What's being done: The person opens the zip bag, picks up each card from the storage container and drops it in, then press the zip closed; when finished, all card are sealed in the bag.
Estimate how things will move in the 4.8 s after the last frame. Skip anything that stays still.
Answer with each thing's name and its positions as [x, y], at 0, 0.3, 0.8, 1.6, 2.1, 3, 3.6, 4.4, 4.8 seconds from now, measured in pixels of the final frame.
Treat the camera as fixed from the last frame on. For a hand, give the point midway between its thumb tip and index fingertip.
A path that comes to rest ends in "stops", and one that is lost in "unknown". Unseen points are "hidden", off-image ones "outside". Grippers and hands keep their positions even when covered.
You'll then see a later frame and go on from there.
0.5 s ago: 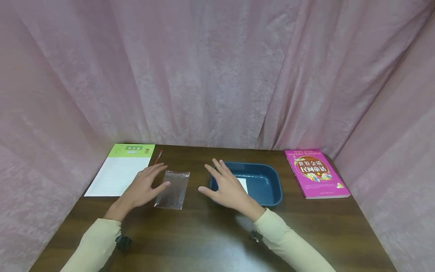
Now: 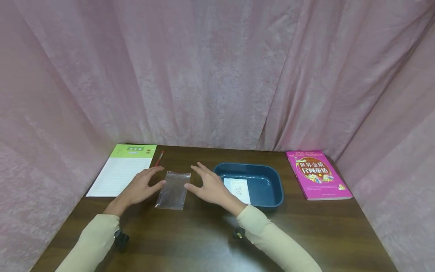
clear zip bag: [173, 190] [173, 190] [173, 191] [173, 192] [177, 194] [174, 196] [184, 198] [219, 206] [232, 210]
left hand: [163, 174] [164, 176] [166, 177] [170, 178] [167, 175] [164, 173] [175, 174] [208, 184] [224, 189]
right hand: [187, 175] [182, 176] [182, 180] [182, 180] [185, 177] [182, 177] [195, 177] [229, 186] [241, 191]

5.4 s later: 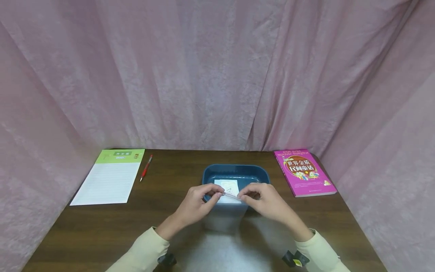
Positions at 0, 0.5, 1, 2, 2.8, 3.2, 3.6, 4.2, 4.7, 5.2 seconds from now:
left hand: [222, 194] [224, 194] [224, 196] [231, 200] [230, 201] [229, 203] [226, 204] [224, 204] [222, 203] [218, 196]
right hand: [237, 197] [238, 203] [240, 201] [239, 200] [236, 204] [236, 205] [234, 205] [232, 205] [233, 203] [233, 207]

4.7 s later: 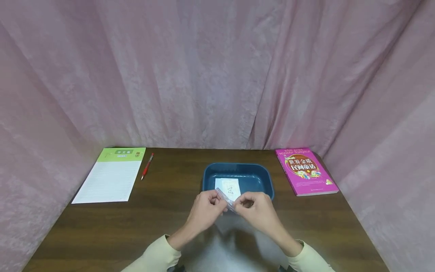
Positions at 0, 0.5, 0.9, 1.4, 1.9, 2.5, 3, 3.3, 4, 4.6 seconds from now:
right hand: [233, 202] [234, 206] [237, 205] [239, 198] [239, 197] stops

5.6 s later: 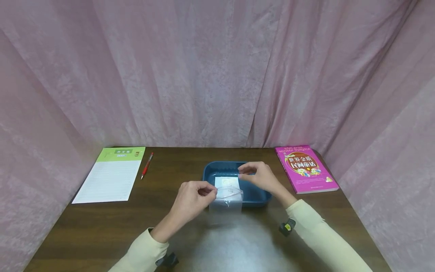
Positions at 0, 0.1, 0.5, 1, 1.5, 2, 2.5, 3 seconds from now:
white printed card: [230, 188] [230, 188] [230, 188] [230, 188] [232, 187] [234, 184] [235, 182] [237, 179]

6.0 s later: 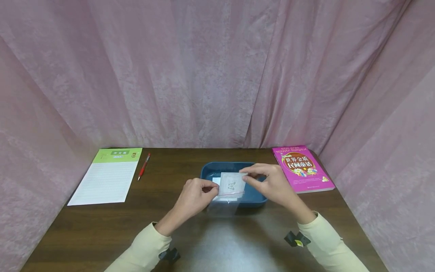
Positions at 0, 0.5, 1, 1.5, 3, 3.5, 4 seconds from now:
white printed card: hidden [230, 193] [227, 198] [226, 200] [226, 208] [225, 212] [225, 213]

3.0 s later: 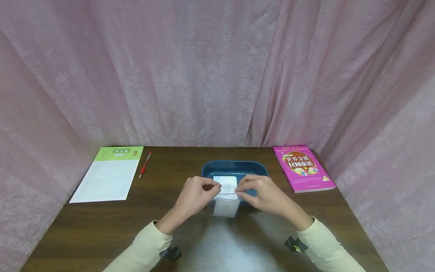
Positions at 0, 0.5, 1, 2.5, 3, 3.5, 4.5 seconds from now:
white printed card: [228, 187] [228, 187] [228, 187] [228, 187] [228, 187] [229, 184] [233, 178]
right hand: [234, 194] [236, 180] [234, 172] [231, 180] [231, 181] [232, 176] [237, 168]

